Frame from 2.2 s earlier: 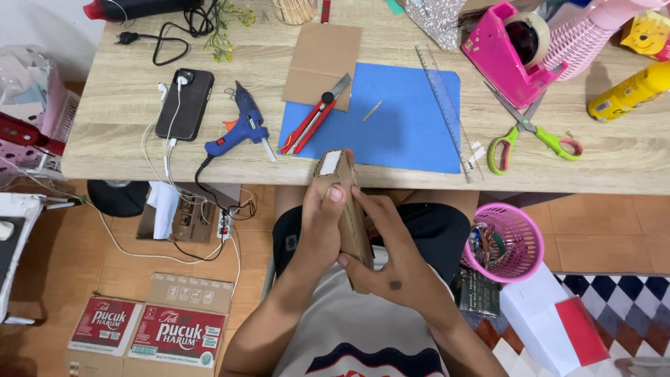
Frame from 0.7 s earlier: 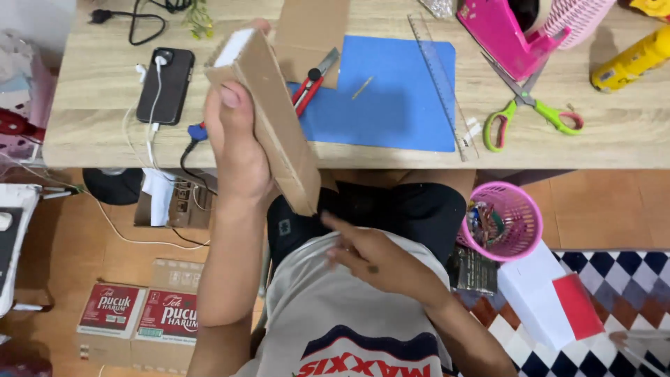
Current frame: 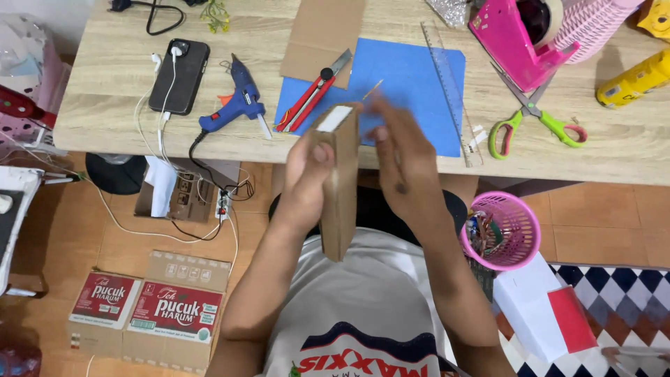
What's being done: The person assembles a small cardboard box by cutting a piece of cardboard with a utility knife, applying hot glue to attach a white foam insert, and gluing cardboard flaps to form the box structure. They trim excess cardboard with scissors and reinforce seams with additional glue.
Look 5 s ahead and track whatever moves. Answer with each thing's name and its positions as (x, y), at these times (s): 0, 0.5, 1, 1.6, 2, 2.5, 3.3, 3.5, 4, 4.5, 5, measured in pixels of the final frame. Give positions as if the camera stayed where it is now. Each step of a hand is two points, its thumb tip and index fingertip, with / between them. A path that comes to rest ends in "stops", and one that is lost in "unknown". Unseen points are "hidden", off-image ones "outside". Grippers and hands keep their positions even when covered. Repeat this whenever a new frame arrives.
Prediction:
cardboard box with white foam insert: (339, 180) (257, 150) (288, 168) (343, 168) (328, 161) (295, 143) (325, 160) (325, 153) (333, 153) (315, 148) (265, 128)
green-handled scissors: (531, 108) (531, 108) (531, 108) (531, 108) (540, 133) (563, 178) (423, 174) (424, 180) (427, 202) (411, 191) (375, 203)
left hand: (320, 142)/(335, 138) (206, 124)/(250, 75) (266, 147)/(296, 115) (329, 146)/(347, 120) (301, 128)/(331, 101) (225, 109)/(276, 58) (265, 165)/(353, 104) (289, 162)/(348, 110) (321, 151)/(356, 124) (352, 176)/(344, 113) (314, 162)/(298, 96)
right hand: (383, 147)/(387, 122) (492, 237)/(506, 225) (452, 229)/(407, 216) (523, 137)/(569, 112) (540, 175)/(557, 161) (545, 207)/(558, 194) (373, 217)/(391, 172) (375, 217)/(400, 180) (367, 217)/(400, 187) (367, 217)/(398, 181) (366, 242)/(385, 211)

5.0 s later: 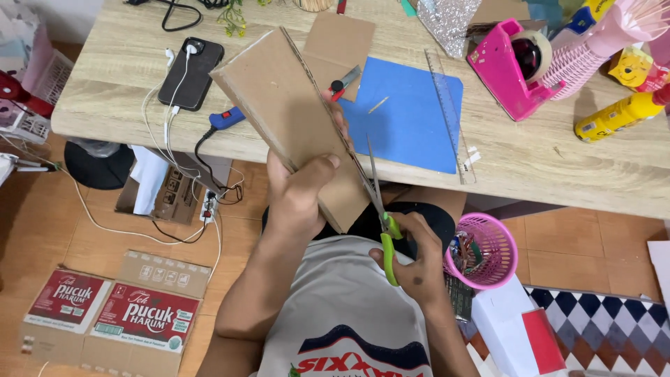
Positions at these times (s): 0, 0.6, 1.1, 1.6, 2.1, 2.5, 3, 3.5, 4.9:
cardboard box with white foam insert: (293, 126) (294, 120) (327, 123) (332, 123) (341, 129) (344, 133) (332, 129) (348, 144) (365, 163)
green-handled scissors: (380, 209) (379, 209) (374, 213) (374, 215) (377, 213) (374, 212) (385, 205) (377, 206) (382, 195)
left hand: (336, 162)/(327, 99) (328, 134)/(326, 90) (300, 119)/(330, 109) (308, 119)/(333, 114) (318, 130)/(337, 112) (337, 125)/(337, 88) (313, 113)/(319, 96) (337, 138)/(338, 108) (356, 169)/(359, 119)
right hand: (367, 247)/(387, 219) (370, 245)/(388, 219) (362, 257)/(367, 226) (361, 255)/(370, 225) (362, 250)/(372, 219) (358, 246)/(364, 214) (373, 248)/(383, 207) (362, 246)/(369, 209) (354, 232)/(366, 199)

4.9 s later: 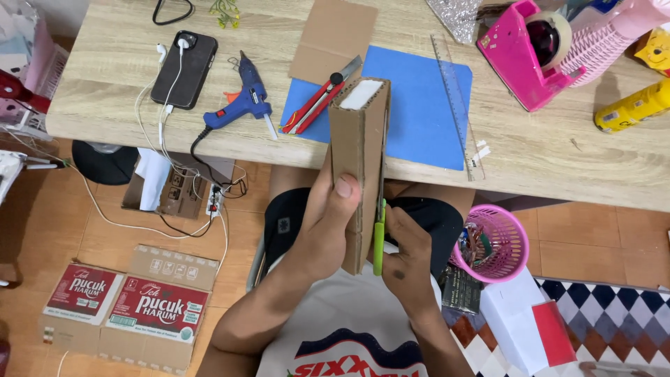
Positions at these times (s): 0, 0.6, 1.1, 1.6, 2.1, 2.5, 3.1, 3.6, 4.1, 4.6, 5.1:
cardboard box with white foam insert: (360, 170) (349, 178) (333, 187) (347, 190) (357, 199) (368, 191) (363, 164) (361, 167) (383, 183) (399, 176) (454, 149)
green-handled scissors: (381, 199) (383, 206) (372, 200) (369, 198) (375, 189) (388, 168) (452, 110) (473, 102) (469, 95) stops
left hand: (349, 178)/(354, 120) (330, 195)/(348, 148) (310, 173)/(281, 106) (334, 159)/(305, 99) (351, 160)/(331, 104) (366, 151)/(350, 106) (346, 127)/(360, 100) (355, 129)/(356, 107) (373, 145)/(363, 104) (391, 166)/(368, 107) (415, 212)/(424, 175)
right hand: (353, 238)/(365, 203) (363, 251)/(358, 202) (352, 248)/(358, 203) (350, 239)/(345, 210) (353, 216)/(350, 189) (365, 198)/(362, 171) (447, 151)/(474, 122) (485, 125)/(489, 110) (421, 159)/(388, 133) (440, 144)/(390, 138) (487, 161)/(416, 137)

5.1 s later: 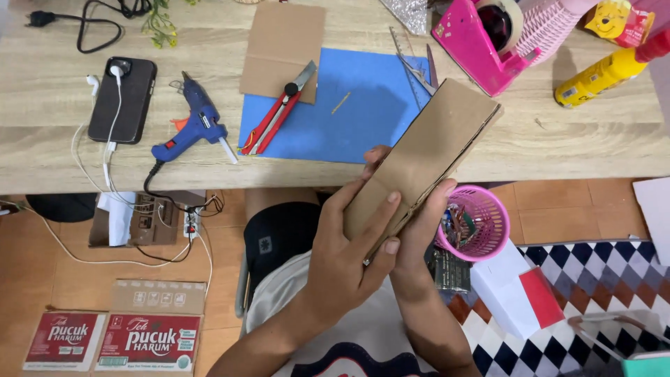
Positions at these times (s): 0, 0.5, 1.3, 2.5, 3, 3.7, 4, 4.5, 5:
cardboard box with white foam insert: (421, 168) (414, 172) (394, 156) (358, 197) (359, 191) (354, 190) (355, 189) (356, 189) (358, 195)
blue hot glue gun: (199, 119) (199, 119) (199, 119) (283, 250) (305, 278) (305, 273) (304, 270) (311, 283) (301, 263)
left hand: (390, 237)/(394, 198) (399, 251)/(376, 196) (188, 161)/(166, 116) (307, 255)/(277, 238) (328, 284)/(295, 266) (321, 275)/(285, 264) (318, 267)/(279, 266) (322, 287)/(275, 277) (317, 263)/(271, 263)
right hand: (456, 178)/(381, 158) (449, 188)/(368, 176) (427, 176)/(368, 165) (388, 215)/(362, 160) (399, 202)/(363, 160) (388, 195)/(355, 159) (388, 197)/(358, 159) (388, 199)/(364, 155) (391, 203)/(364, 162)

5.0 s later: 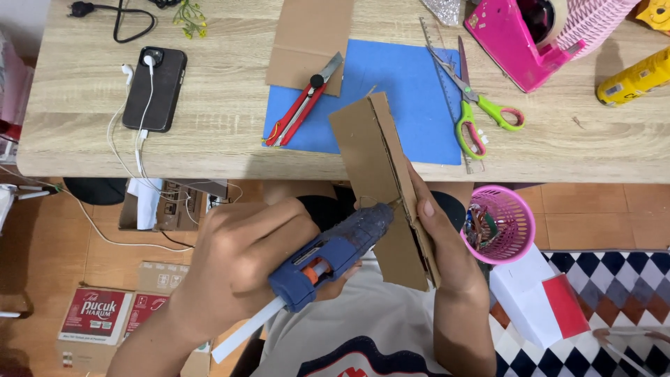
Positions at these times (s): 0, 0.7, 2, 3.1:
cardboard box with white foam insert: (385, 188) (384, 193) (416, 161) (414, 161)
blue hot glue gun: (331, 254) (322, 246) (350, 274) (353, 290)
left hand: (345, 255)/(300, 253) (333, 242)/(277, 245) (383, 298)/(329, 257) (385, 308)/(314, 279)
right hand: (421, 199)/(392, 156) (420, 199)/(393, 160) (455, 183)/(431, 122) (455, 182)/(429, 120)

